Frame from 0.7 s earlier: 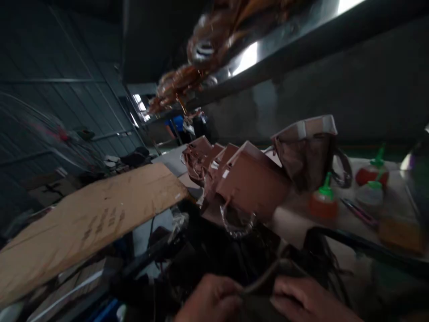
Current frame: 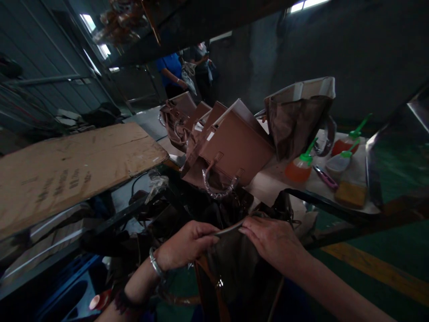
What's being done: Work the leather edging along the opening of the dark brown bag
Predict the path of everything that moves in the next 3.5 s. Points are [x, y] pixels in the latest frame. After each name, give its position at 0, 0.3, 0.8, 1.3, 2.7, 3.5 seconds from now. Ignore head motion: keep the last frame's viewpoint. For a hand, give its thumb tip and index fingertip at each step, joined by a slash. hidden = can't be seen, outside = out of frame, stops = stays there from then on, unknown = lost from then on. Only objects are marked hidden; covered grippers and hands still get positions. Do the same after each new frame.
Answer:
dark brown bag with tan trim: [240, 268] [238, 275] [236, 276] [241, 277] [229, 256] [227, 256]
left hand: [221, 241]/[229, 240] [219, 237]/[228, 236] [217, 239]/[226, 236] [219, 239]/[229, 233] [218, 253]/[225, 247] [215, 246]/[223, 234]
right hand: [244, 228]/[243, 232] [242, 227]/[241, 230] [246, 239]/[245, 244] [243, 226]/[242, 228] [230, 256]/[229, 263] [231, 229]/[230, 238]

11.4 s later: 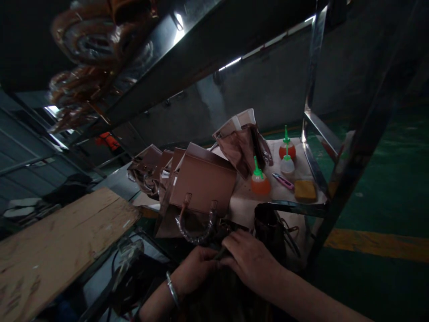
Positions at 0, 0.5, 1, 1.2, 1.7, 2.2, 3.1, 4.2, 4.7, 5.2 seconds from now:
dark brown bag with tan trim: [220, 293] [239, 319] outside outside outside outside outside outside outside outside
left hand: [227, 268]/[227, 273] [211, 301]/[226, 304] outside outside outside outside outside outside outside/[241, 315] outside
right hand: [227, 260]/[225, 251] [270, 301]/[266, 299] unknown

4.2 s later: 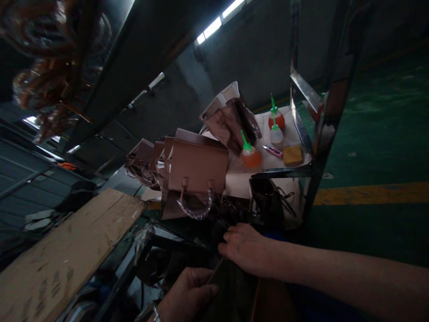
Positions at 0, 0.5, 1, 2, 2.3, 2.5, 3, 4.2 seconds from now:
dark brown bag with tan trim: [235, 291] [234, 284] [231, 292] [235, 267] [233, 265] [232, 262] stops
left hand: [224, 295]/[231, 295] [229, 269]/[240, 260] [203, 290]/[223, 288] [224, 248]/[237, 243] [222, 245]/[235, 240] [223, 243]/[235, 240] [224, 242]/[237, 239] [226, 245]/[232, 245]
right hand: [229, 253]/[229, 255] [242, 256]/[231, 238] [249, 256]/[246, 272] [236, 249]/[237, 241] [235, 244]/[233, 234] [239, 240]/[235, 234] [238, 232]/[235, 233] [231, 234]/[233, 238]

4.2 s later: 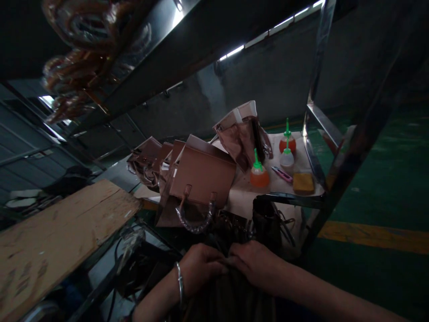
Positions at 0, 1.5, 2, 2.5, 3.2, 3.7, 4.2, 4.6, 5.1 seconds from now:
dark brown bag with tan trim: [229, 293] [239, 300] [233, 304] [227, 289] [226, 286] [224, 294] [227, 297] [228, 298] [234, 297]
left hand: [225, 274]/[230, 274] [207, 275]/[217, 274] [209, 277]/[218, 274] [210, 267]/[216, 269] [210, 267]/[211, 270] [210, 270]/[214, 275] [210, 271]/[216, 274] [213, 276]/[220, 276] [216, 278]/[225, 276]
right hand: [232, 261]/[232, 266] [243, 258]/[244, 261] [235, 264]/[230, 255] [228, 248]/[228, 252] [228, 254]/[227, 259] [232, 251]/[226, 258] [233, 261]/[227, 262] [231, 258]/[228, 260] [232, 256]/[229, 256]

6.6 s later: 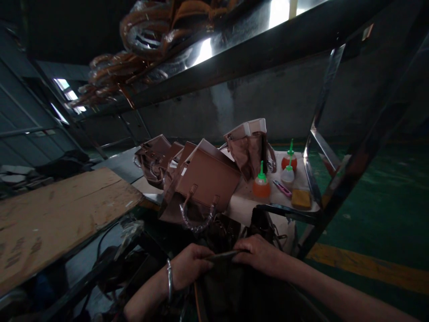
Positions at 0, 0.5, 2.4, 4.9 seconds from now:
dark brown bag with tan trim: [238, 291] [234, 289] hidden [249, 297]

